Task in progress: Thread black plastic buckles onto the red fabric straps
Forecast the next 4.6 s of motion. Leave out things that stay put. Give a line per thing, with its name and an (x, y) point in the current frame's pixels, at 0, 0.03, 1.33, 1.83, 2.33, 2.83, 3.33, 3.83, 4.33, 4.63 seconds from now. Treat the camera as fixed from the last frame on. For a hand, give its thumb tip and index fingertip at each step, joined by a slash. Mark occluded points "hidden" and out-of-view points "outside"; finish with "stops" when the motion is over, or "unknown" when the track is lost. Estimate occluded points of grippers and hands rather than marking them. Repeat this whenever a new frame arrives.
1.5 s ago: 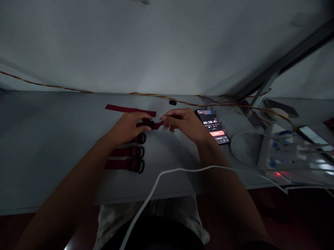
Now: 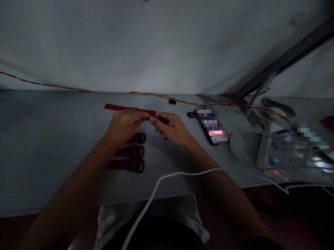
red strap with black buckles: (148, 119) (148, 119) (154, 114) (153, 115) (156, 115) (153, 125) (153, 125) (156, 127) (155, 113) (153, 112)
left hand: (145, 116)/(150, 117) (145, 115)/(150, 117) (152, 104)/(151, 118) (153, 106)/(144, 116) (158, 114)/(152, 113) (157, 115)/(154, 112) (154, 113)/(152, 112) (162, 125)/(159, 121) (158, 117)/(154, 108) (155, 116)/(152, 114)
right hand: (149, 118)/(151, 125) (149, 118)/(152, 126) (158, 111)/(159, 107) (157, 110)/(157, 110) (160, 108)/(167, 114) (160, 110)/(169, 112) (159, 109)/(157, 109) (161, 113)/(162, 116) (164, 108)/(165, 108) (160, 108)/(159, 106)

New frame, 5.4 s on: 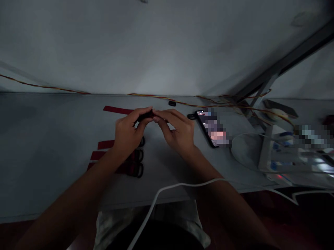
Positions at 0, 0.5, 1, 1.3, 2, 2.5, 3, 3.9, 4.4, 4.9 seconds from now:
red strap with black buckles: (148, 115) (148, 118) (148, 119) (150, 122) (152, 139) (154, 138) (146, 118) (116, 129) (118, 126) (126, 127)
left hand: (152, 117)/(153, 109) (155, 119)/(159, 113) (153, 118)/(155, 112) (147, 118)/(160, 110) (152, 123)/(156, 122) (151, 120)/(155, 121) (154, 119)/(156, 111) (132, 132)/(133, 128) (131, 130)/(132, 126) (133, 122)/(135, 123)
right hand: (154, 117)/(150, 115) (154, 117)/(161, 118) (153, 116)/(149, 117) (156, 113)/(154, 114) (152, 120)/(150, 120) (153, 114)/(151, 119) (152, 123)/(153, 108) (132, 133)/(132, 123) (133, 129)/(131, 120) (135, 124)/(132, 120)

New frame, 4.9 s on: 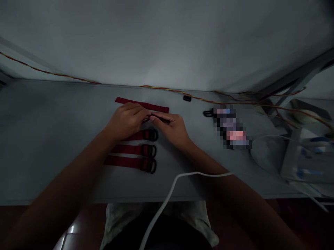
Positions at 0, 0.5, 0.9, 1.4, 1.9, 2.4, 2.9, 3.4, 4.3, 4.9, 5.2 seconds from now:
red strap with black buckles: (146, 120) (145, 120) (139, 123) (133, 124) (129, 129) stops
red fabric strap: (143, 105) (143, 105) (143, 105) (143, 105) (143, 104) (144, 107) (144, 109) (153, 115) (156, 110) (150, 113) (149, 113)
black D-ring buckle: (208, 113) (208, 113) (208, 113) (205, 114) (202, 114) (193, 114) (170, 111) (167, 117) (177, 110) (176, 114) (176, 114)
small black slider buckle: (187, 99) (187, 99) (187, 99) (187, 99) (187, 99) (187, 99) (187, 99) (187, 99) (187, 99) (186, 99) (192, 106)
left hand: (147, 115)/(149, 117) (145, 117)/(147, 119) (138, 122)/(139, 125) (140, 128)/(137, 125) (162, 110)/(165, 106) (150, 112)/(147, 108) (151, 107)/(153, 108) (164, 115)/(162, 112) (143, 109)/(139, 107) (124, 100)/(125, 100) (125, 99)/(126, 100)
right hand: (150, 117)/(146, 113) (148, 119)/(145, 114) (141, 125)/(137, 122) (177, 106)/(173, 104) (201, 115)/(193, 112) (190, 118)/(189, 114) (171, 110)/(166, 109) (169, 118)/(166, 119) (175, 109)/(177, 109) (187, 102)/(183, 101) (191, 109)/(190, 109)

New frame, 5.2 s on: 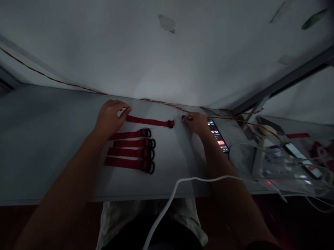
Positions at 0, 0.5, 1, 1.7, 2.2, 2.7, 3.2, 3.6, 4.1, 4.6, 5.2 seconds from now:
red fabric strap: (149, 122) (151, 122) (151, 122) (143, 120) (146, 117) (144, 115) (144, 116) (142, 115) (142, 115) (135, 116) (140, 114)
black D-ring buckle: (171, 124) (171, 124) (171, 124) (170, 124) (169, 125) (170, 122) (168, 119) (165, 118) (163, 120) (147, 113) (144, 109)
small black slider buckle: (184, 117) (175, 115) (159, 106) (131, 106) (129, 109) (132, 113) (133, 114) (135, 114) stops
left hand: (131, 109)/(130, 110) (132, 110)/(132, 111) (139, 112)/(138, 109) (135, 109)/(133, 102) (132, 106)/(130, 99) (136, 112)/(132, 107) (136, 112)/(132, 107) (136, 116)/(134, 108) (137, 118)/(136, 111) (132, 116)/(134, 112) (138, 114)/(136, 110)
right hand: (183, 120)/(183, 120) (173, 119)/(176, 115) (155, 110)/(157, 109) (136, 122)/(141, 118) (138, 112)/(137, 115) (141, 111)/(139, 112) (139, 112)/(137, 113) (138, 112)/(136, 111) (135, 112)/(133, 113) (130, 113)/(128, 109) (137, 114)/(136, 113)

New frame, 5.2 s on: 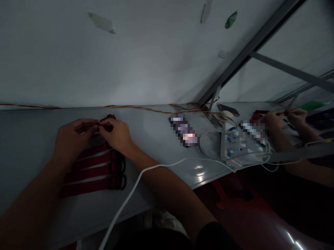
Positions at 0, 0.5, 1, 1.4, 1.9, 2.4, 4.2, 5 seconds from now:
red fabric strap: (103, 125) (104, 124) (98, 128) (91, 124) (98, 129) (103, 130) (102, 121) (101, 120)
black D-ring buckle: (111, 117) (110, 117) (107, 129) (114, 124) (124, 125) (131, 125) (116, 124) hidden
small black slider buckle: (98, 126) (97, 126) (93, 127) (107, 123) (107, 127) (118, 127) (106, 118) (104, 117)
left hand: (98, 127)/(97, 121) (96, 126)/(97, 120) (96, 129)/(95, 124) (76, 126)/(71, 122) (75, 129)/(78, 127) (110, 131)/(115, 123) unknown
right hand: (99, 126)/(98, 125) (98, 125)/(97, 125) (87, 136)/(85, 123) (100, 127)/(98, 118) (120, 130)/(110, 124) (121, 128)/(119, 126) (102, 124)/(104, 117) (101, 123)/(102, 123)

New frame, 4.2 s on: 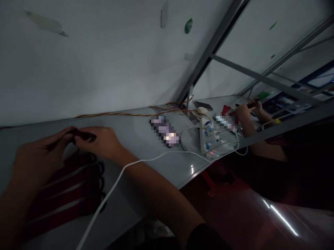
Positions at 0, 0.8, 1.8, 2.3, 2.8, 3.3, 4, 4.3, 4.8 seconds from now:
red fabric strap: (70, 135) (68, 135) (70, 140) (66, 141) (91, 144) (79, 154) (93, 159) (94, 163) (78, 158)
black D-ring buckle: (89, 136) hidden (83, 141) (84, 144) (95, 135) (84, 139) (93, 144) (96, 149) (92, 146)
small black slider buckle: (75, 132) (73, 131) (76, 135) (69, 138) (86, 130) (78, 133) (83, 139) (88, 143) (90, 145)
right hand: (70, 140)/(73, 131) (68, 138)/(71, 138) (73, 132)/(81, 132) (64, 139)/(72, 136) (85, 122)/(86, 126) (74, 133)/(82, 133) (80, 132)/(86, 144) (82, 138)/(89, 146) (85, 143)/(87, 139)

